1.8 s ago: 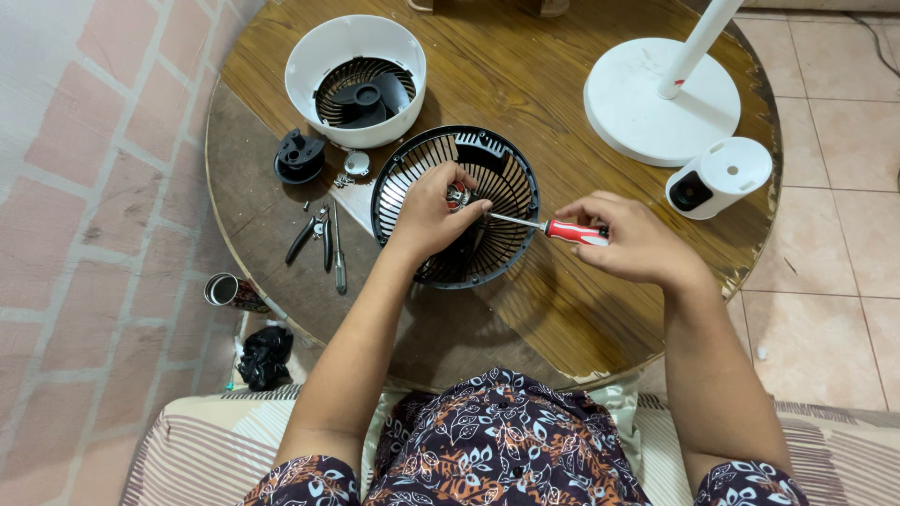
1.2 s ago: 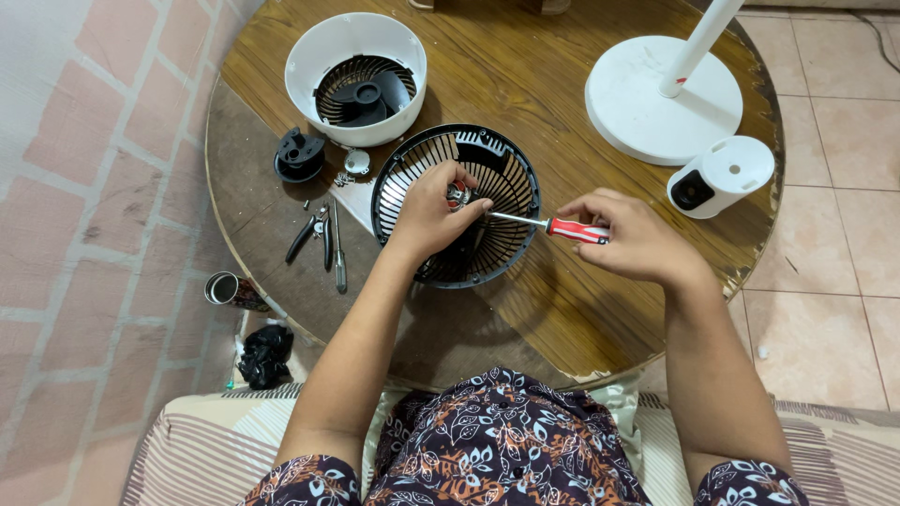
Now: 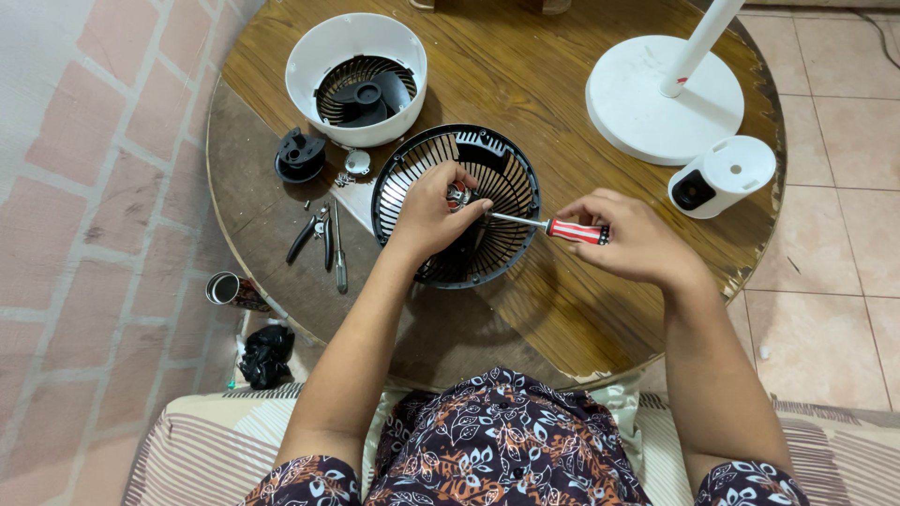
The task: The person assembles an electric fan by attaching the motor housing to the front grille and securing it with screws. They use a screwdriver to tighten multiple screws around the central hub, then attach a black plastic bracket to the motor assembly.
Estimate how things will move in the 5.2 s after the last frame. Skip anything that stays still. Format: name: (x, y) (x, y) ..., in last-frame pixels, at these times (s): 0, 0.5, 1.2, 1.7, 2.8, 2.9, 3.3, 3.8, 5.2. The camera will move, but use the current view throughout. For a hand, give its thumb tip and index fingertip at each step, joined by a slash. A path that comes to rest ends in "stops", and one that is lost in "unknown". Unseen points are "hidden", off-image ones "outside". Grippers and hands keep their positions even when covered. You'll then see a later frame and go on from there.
red and white screwdriver: (560, 228) (560, 229) (569, 226) (594, 206) (586, 216) (593, 218) (631, 207) (622, 206) (619, 211)
black fan grille with motor: (457, 207) (456, 208) (458, 205) (474, 207) (501, 217) (498, 216) (495, 217) (493, 220) (485, 210)
small silver screw: hidden hidden (495, 210) (525, 164) (515, 178) (514, 174) hidden hidden (382, 191)
left hand: (488, 205)/(465, 190) (488, 205)/(465, 190) (487, 198)/(466, 189) (513, 200)/(488, 188) (513, 179)/(515, 177) (505, 176)/(508, 175) (499, 176)/(502, 178) (500, 179)/(503, 181) (372, 192)/(380, 187)
right hand: (581, 249)/(565, 219) (581, 252)/(563, 219) (590, 249)/(572, 220) (605, 231)/(596, 201) (599, 237)/(587, 211) (604, 240)/(596, 214) (631, 224)/(639, 202) (615, 216)/(633, 203) (452, 201)/(456, 194)

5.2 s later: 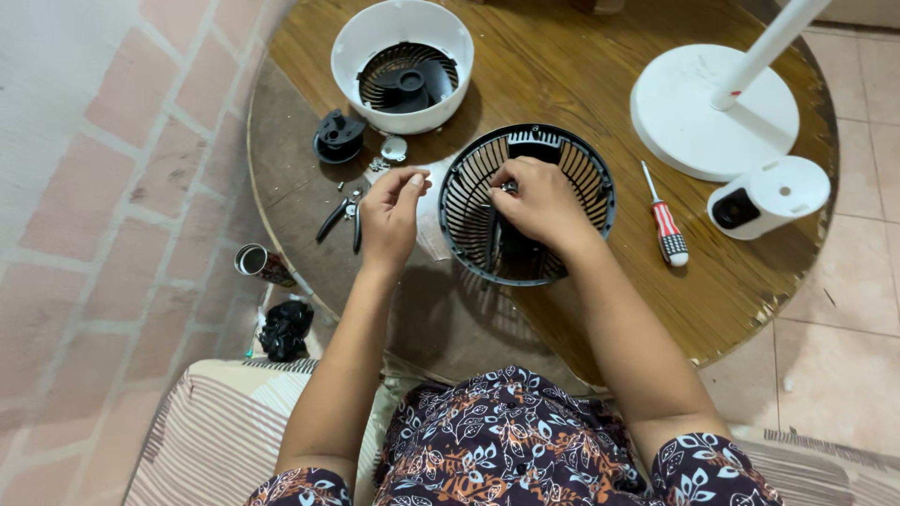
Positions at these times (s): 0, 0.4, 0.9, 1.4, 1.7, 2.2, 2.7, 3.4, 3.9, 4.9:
black fan grille with motor: (527, 205) (531, 205) (534, 206) (533, 204) (530, 206) (541, 205) (575, 208) stops
black plastic bracket: hidden hidden hidden hidden hidden hidden hidden (615, 220) (615, 220) (639, 232)
small silver screw: (426, 177) (368, 201) (334, 226) (339, 223) (337, 212) stops
left hand: (416, 177)/(425, 172) (366, 206)/(363, 196) (327, 226)/(325, 225) (332, 225)/(332, 222) (413, 200)/(404, 199) (518, 212)/(528, 157) (565, 224)/(572, 172) (567, 225)/(574, 169) stops
right hand: (495, 193)/(500, 186) (498, 195)/(497, 185) (496, 196)/(498, 186) (495, 195)/(498, 184) (494, 199)/(499, 190) (528, 208)/(532, 175) (594, 230)/(601, 179) (611, 228)/(613, 199) (614, 229)/(614, 200) (679, 205)/(678, 186)

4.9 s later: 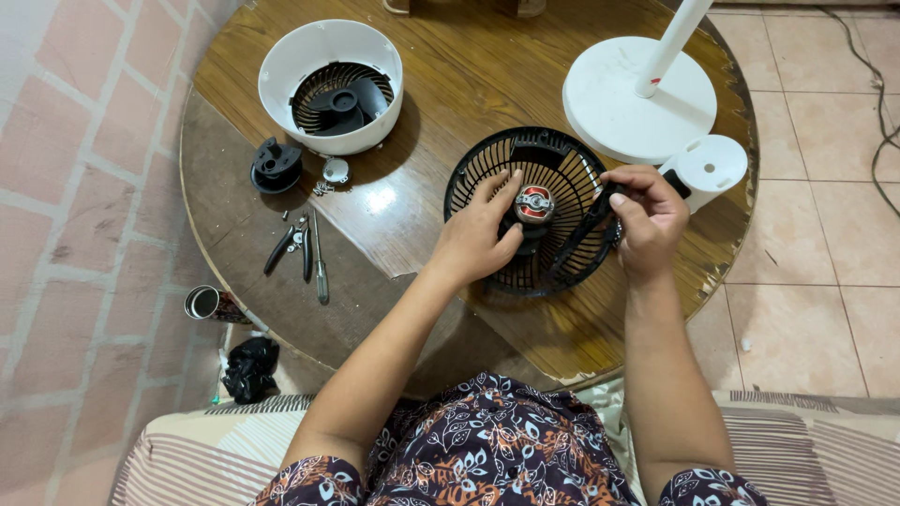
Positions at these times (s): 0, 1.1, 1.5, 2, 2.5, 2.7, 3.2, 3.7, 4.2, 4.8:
black fan grille with motor: (530, 211) (524, 184) (524, 184) (524, 184) (524, 184) (524, 184) (524, 184) (524, 184) (530, 184) (520, 188)
black plastic bracket: (585, 229) (373, 224) (350, 242) (348, 233) stops
left hand: (516, 227)/(516, 169) (367, 272)/(353, 240) (357, 280)/(340, 258) (359, 271)/(342, 255) (331, 267)/(321, 252) (327, 271)/(320, 254) (324, 271)/(317, 255) (353, 250)/(347, 232) (482, 233)/(479, 203) (458, 222)/(452, 220)
right hand: (619, 199)/(615, 181) (387, 187)/(379, 168) (355, 202)/(348, 189) (363, 212)/(351, 200) (368, 215)/(349, 199) (367, 214)/(350, 200) (368, 213)/(354, 198) (407, 232)/(379, 210) (550, 202)/(524, 170) (596, 200)/(573, 174)

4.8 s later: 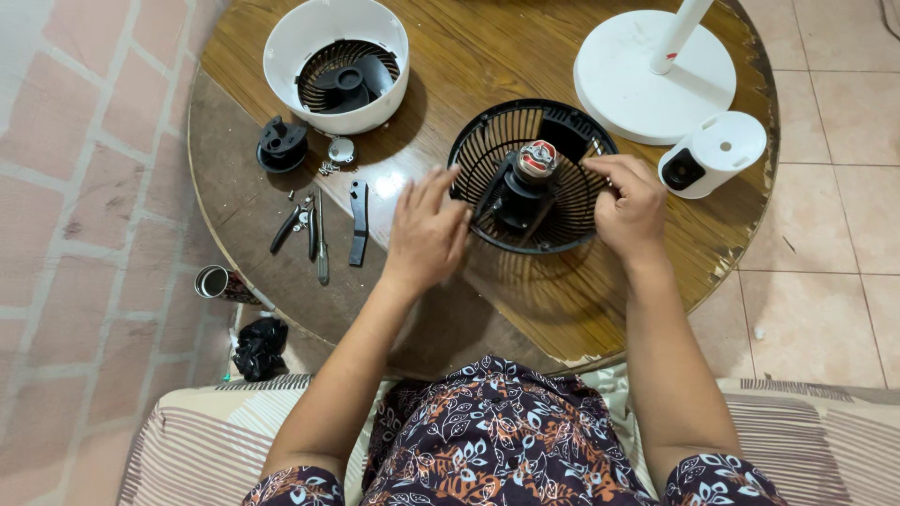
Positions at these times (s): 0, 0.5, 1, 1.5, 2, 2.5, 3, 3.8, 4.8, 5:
red and white screwdriver: (618, 184) (618, 184) (618, 184) (618, 184) (618, 184) (618, 184) (618, 184) (616, 185) (555, 204) (554, 207)
black fan grille with motor: (533, 177) (531, 175) (524, 173) (517, 182) (516, 179) (504, 199) (468, 204) (465, 208) (449, 193) (450, 196)
left hand: (467, 214)/(461, 212) (510, 256)/(496, 239) (438, 200)/(442, 178) (469, 225)/(415, 170) (477, 213)/(420, 169) (430, 220)/(406, 165) (450, 188)/(423, 143) (495, 189)/(488, 184) (468, 170)/(457, 164) (469, 172)/(457, 169)
right hand: (614, 191)/(590, 164) (606, 185)/(590, 168) (609, 185)/(601, 145) (604, 176)/(611, 141) (596, 175)/(618, 143) (563, 188)/(580, 153) (542, 187)/(539, 151) (603, 180)/(624, 162) (579, 219)/(558, 192) (576, 222)/(555, 197)

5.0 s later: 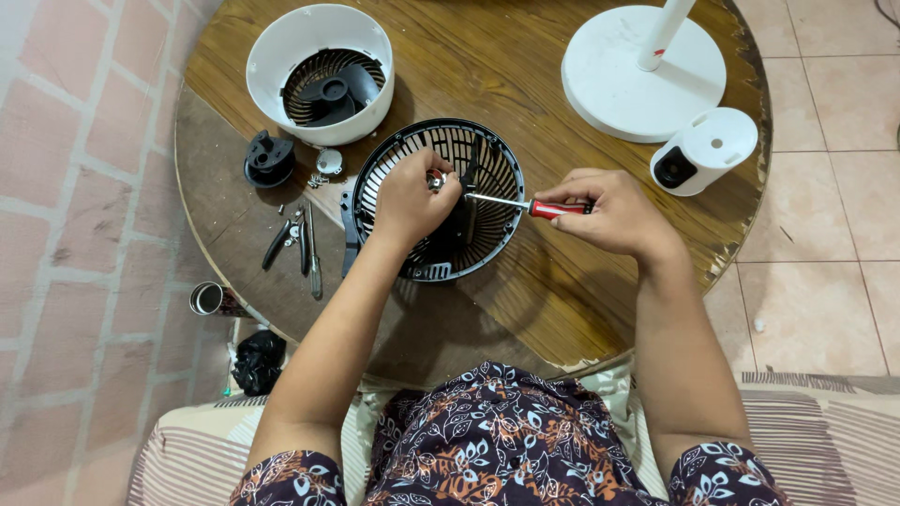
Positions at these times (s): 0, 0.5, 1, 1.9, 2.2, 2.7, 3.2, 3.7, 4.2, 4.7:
right hand: (561, 222)/(541, 198) (564, 225)/(539, 203) (548, 216)/(538, 214) (548, 236)/(522, 204) (547, 222)/(531, 214) (537, 231)/(532, 197) (534, 231)/(521, 203) (536, 232)/(526, 200) (541, 233)/(540, 219) (536, 229)/(534, 194)

